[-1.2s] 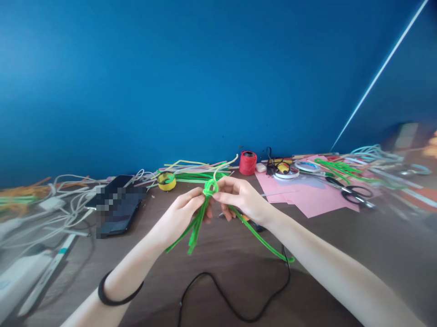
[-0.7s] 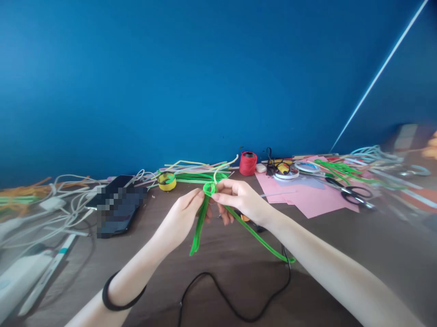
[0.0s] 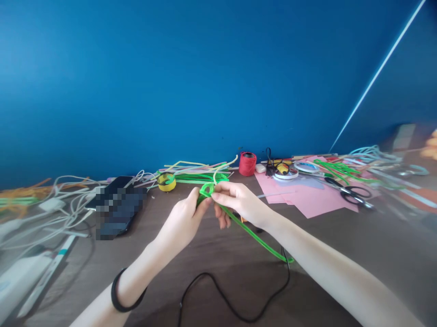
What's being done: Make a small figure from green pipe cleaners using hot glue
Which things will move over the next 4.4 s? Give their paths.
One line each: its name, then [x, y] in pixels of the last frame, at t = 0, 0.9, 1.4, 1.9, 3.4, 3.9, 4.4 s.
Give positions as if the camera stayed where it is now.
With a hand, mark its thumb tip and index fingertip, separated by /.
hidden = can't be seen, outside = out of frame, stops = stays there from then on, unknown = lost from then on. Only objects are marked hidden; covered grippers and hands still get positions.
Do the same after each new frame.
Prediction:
knotted green pipe cleaner bundle: [206, 193] [206, 191] [208, 193] [205, 195] [182, 189] stops
black hot glue gun: [248, 222] [248, 222] [248, 222] [248, 222] [245, 176] [231, 190] [227, 193]
left hand: [208, 199]/[204, 202] [207, 194]/[203, 206] [212, 195]/[204, 211] [204, 191]/[208, 207] [181, 182]/[188, 197] [181, 184]/[188, 199] [183, 185]/[189, 204]
right hand: [210, 196]/[211, 201] [211, 194]/[213, 197] [216, 195]/[214, 193] [235, 187]/[233, 187] [244, 194]/[231, 184] [226, 210]/[217, 207] [220, 212]/[219, 206]

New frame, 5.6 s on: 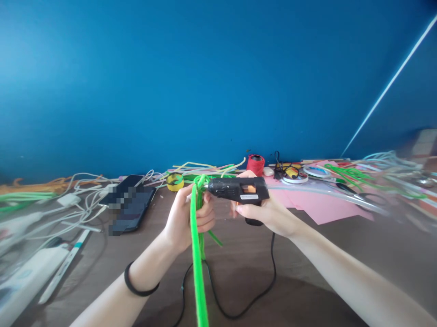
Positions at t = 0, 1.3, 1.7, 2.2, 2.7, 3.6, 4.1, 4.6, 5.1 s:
knotted green pipe cleaner bundle: [199, 192] [196, 187] [196, 187] [199, 187] [211, 191] [215, 194] [217, 195] stops
black hot glue gun: [243, 193] [227, 209] [230, 211] [232, 216] [236, 218] stops
left hand: [199, 184]/[207, 203] [195, 184]/[197, 199] [195, 184]/[198, 200] [198, 184]/[199, 204] [210, 190]/[212, 207] [212, 193]/[215, 214] [214, 193]/[220, 215] [215, 194]/[222, 213] [215, 197]/[219, 216]
right hand: [238, 210]/[239, 203] [224, 207]/[223, 210] [226, 205]/[229, 213] [232, 199]/[241, 213] [224, 211]/[227, 218] [229, 197]/[227, 205] [229, 197]/[229, 206] [233, 197]/[231, 190] [227, 197]/[221, 198]

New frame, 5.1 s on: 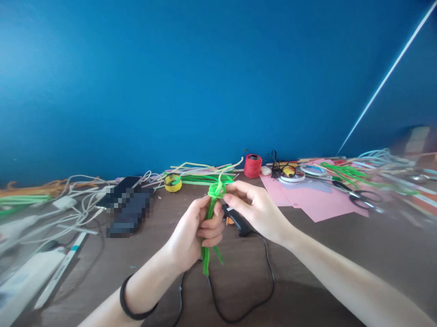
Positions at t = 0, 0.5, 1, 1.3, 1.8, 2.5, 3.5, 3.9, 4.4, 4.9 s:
left hand: [212, 196]/[215, 215] [210, 191]/[212, 216] [211, 193]/[210, 216] [212, 195]/[209, 217] [214, 198]/[208, 220] [216, 197]/[209, 222] [185, 181]/[184, 183] [197, 186]/[193, 185] [203, 190]/[203, 194] [224, 212]/[222, 199]
right hand: [223, 196]/[218, 198] [225, 196]/[219, 199] [224, 199]/[221, 201] [224, 199]/[222, 200] [224, 200]/[224, 201] [225, 199]/[225, 201] [229, 192]/[231, 195] [232, 189]/[233, 193] [230, 192]/[232, 196] [226, 198]/[226, 202]

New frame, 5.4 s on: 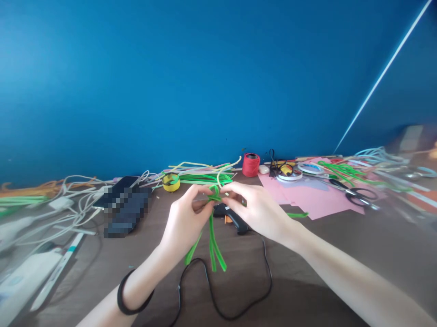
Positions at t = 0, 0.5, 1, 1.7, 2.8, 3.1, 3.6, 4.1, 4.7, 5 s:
knotted green pipe cleaner bundle: [215, 197] [188, 187] [190, 187] [191, 188] [198, 188] [198, 189] [199, 189] [197, 188] [184, 182] [184, 183]
black hot glue gun: [231, 215] [223, 211] [226, 210] [240, 171] [228, 181] [228, 181] [229, 181] [228, 182] [223, 211] [219, 218]
left hand: [213, 202]/[212, 195] [192, 186]/[187, 182] [193, 184]/[186, 183] [192, 185]/[189, 184] [197, 190]/[194, 190] [197, 189]/[194, 190] [197, 190]/[194, 190] [196, 189]/[192, 189] [183, 182]/[182, 181] [184, 183]/[176, 182]
right hand: [225, 197]/[221, 197] [230, 218]/[231, 218] [233, 218]/[235, 211] [233, 190]/[233, 186] [225, 201]/[231, 202] [225, 200]/[232, 201] [226, 200]/[231, 201] [226, 199]/[227, 198] [219, 216]/[226, 225] [217, 223]/[237, 239]

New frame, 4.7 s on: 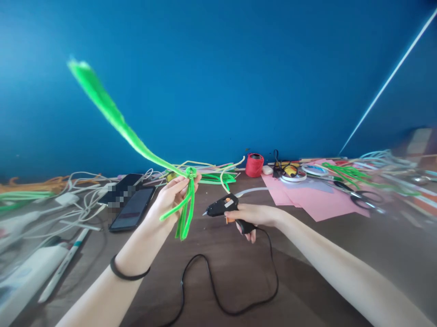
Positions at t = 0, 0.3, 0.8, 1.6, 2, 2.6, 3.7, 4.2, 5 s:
knotted green pipe cleaner bundle: [191, 181] [190, 182] [202, 187] [220, 193] [221, 193] [223, 194] [220, 193] stops
black hot glue gun: [228, 210] [224, 217] [226, 219] [234, 226] stops
left hand: [190, 180]/[189, 179] [191, 181]/[183, 180] [203, 189]/[194, 185] [226, 198]/[222, 199] [221, 197]/[222, 204] [222, 200]/[222, 206] [220, 197]/[219, 208] stops
right hand: [224, 214]/[231, 224] [223, 222]/[242, 239] [224, 232]/[202, 227] [233, 200]/[230, 203] [232, 201]/[228, 202] [230, 197]/[236, 198] [230, 196]/[226, 199] stops

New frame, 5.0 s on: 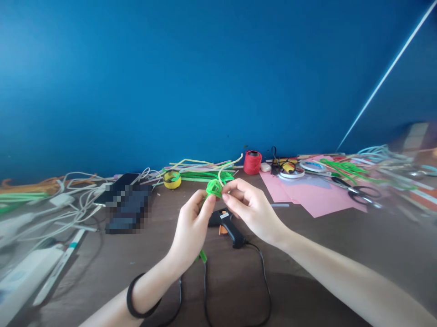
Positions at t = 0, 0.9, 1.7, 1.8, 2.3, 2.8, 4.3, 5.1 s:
left hand: [217, 195]/[215, 209] [214, 194]/[214, 211] [210, 192]/[217, 210] [209, 191]/[218, 209] [209, 192]/[220, 209] [211, 193]/[220, 211] [221, 207]/[213, 190] [218, 199]/[215, 195]
right hand: [223, 196]/[223, 198] [222, 198]/[221, 199] [221, 195]/[224, 200] [223, 195]/[225, 197] [226, 191]/[229, 194] [223, 191]/[222, 188] [221, 194]/[215, 191] [222, 197]/[216, 187]

